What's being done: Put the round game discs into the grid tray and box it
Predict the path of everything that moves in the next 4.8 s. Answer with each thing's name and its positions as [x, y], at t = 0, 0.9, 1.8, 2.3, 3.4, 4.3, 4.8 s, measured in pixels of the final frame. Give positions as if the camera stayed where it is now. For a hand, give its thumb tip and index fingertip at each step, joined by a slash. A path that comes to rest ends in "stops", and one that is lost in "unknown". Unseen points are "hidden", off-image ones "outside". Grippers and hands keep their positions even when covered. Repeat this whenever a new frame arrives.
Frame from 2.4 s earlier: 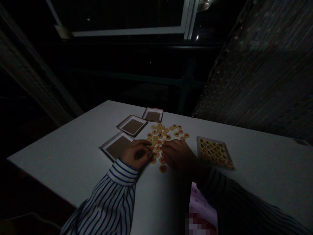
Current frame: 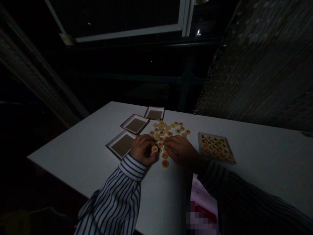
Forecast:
round wooden disc with red character: [155, 149] [163, 146] [188, 134] [200, 132] [201, 139] [204, 139] [201, 136]
left hand: [155, 152]/[155, 146] [164, 149]/[165, 144] [188, 138]/[189, 132] [201, 135]/[200, 131] [201, 143]/[199, 138] [203, 140]/[199, 138] [200, 137]/[195, 135]
right hand: [166, 148]/[163, 146] [194, 133]/[189, 129] [210, 128]/[203, 124] [214, 126]/[206, 121] [207, 139]/[201, 138] [207, 136]/[200, 134] [201, 139]/[196, 134]

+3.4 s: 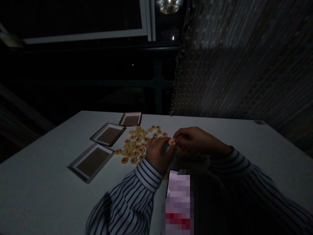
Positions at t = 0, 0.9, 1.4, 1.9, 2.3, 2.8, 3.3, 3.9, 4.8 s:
round wooden disc with red character: [172, 142] [174, 142] [171, 139] [177, 137] [184, 138] [186, 142] [186, 145] stops
left hand: [173, 145]/[171, 141] [174, 142]/[171, 140] [170, 140]/[167, 138] [173, 146]/[172, 141] [179, 155]/[178, 147] [178, 156]/[177, 148] stops
right hand: [177, 141]/[173, 140] [177, 137]/[172, 137] [172, 142]/[168, 137] [178, 139]/[175, 135] [185, 139]/[183, 136] [189, 143]/[187, 143] [189, 146]/[188, 145] [189, 147]/[188, 147] [190, 148]/[188, 148]

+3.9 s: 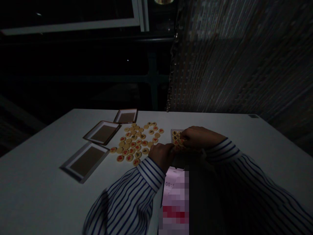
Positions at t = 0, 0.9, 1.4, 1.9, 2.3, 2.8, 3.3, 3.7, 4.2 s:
left hand: [173, 152]/[174, 146] [173, 151]/[173, 146] [174, 152]/[173, 146] [173, 152]/[174, 146] [174, 151]/[174, 146] [175, 152]/[174, 146] [174, 149]/[173, 145] [168, 144]/[167, 140] [161, 137]/[160, 135]
right hand: [186, 142]/[185, 142] [186, 143]/[184, 143] [186, 143]/[184, 143] [187, 143]/[183, 143] [186, 143]/[184, 143] [185, 137]/[183, 138] [184, 132]/[183, 133] [185, 129]/[182, 128] [186, 126]/[181, 125]

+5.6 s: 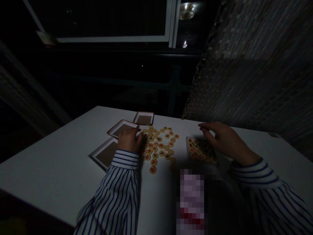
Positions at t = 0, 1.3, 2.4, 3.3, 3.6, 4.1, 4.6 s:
left hand: [142, 133]/[140, 130] [150, 139]/[148, 138] [157, 145]/[154, 141] [157, 146]/[155, 142] [157, 146]/[155, 143] [157, 146]/[155, 144] [157, 140]/[156, 136]
right hand: [204, 130]/[198, 126] [166, 128]/[161, 126] [163, 138]/[159, 135] stops

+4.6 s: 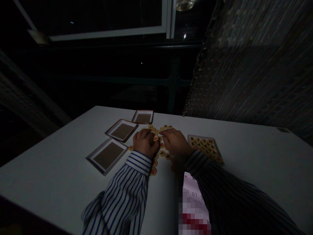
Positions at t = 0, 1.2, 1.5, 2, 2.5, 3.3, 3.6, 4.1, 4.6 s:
round wooden disc with red character: [156, 138] [157, 134] [158, 135] [165, 138] [169, 140] [181, 140] [189, 139] [190, 146] [193, 146]
left hand: [157, 139]/[155, 135] [159, 137]/[157, 132] [161, 137]/[158, 132] [167, 141]/[164, 135] [171, 143]/[169, 137] [184, 144]/[181, 137] [191, 142]/[187, 134] [192, 148]/[188, 141] [193, 150]/[190, 144]
right hand: [165, 137]/[159, 134] [169, 130]/[163, 127] [174, 128]/[167, 125] [183, 131]/[176, 128] [188, 137]/[182, 135] [203, 133]/[195, 129] [208, 132]/[198, 128] [200, 140]/[195, 140] [199, 144]/[193, 145]

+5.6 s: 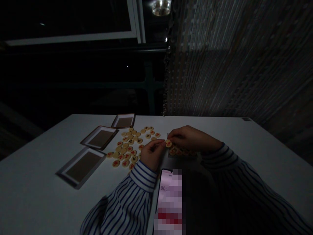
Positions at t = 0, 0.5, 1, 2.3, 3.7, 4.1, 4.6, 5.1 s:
round wooden disc with red character: [168, 143] [169, 142] [168, 143] [166, 139] [182, 139] [183, 141] [183, 144] [184, 145]
left hand: [166, 143]/[165, 141] [167, 142]/[166, 141] [166, 143]/[165, 140] [163, 140]/[162, 138] [171, 155]/[169, 148] stops
right hand: [172, 140]/[167, 141] [172, 140]/[167, 141] [172, 139]/[167, 140] [167, 142]/[162, 137] [186, 141]/[183, 140] [186, 143]/[185, 143] [188, 145]/[186, 145] [188, 146]/[186, 145]

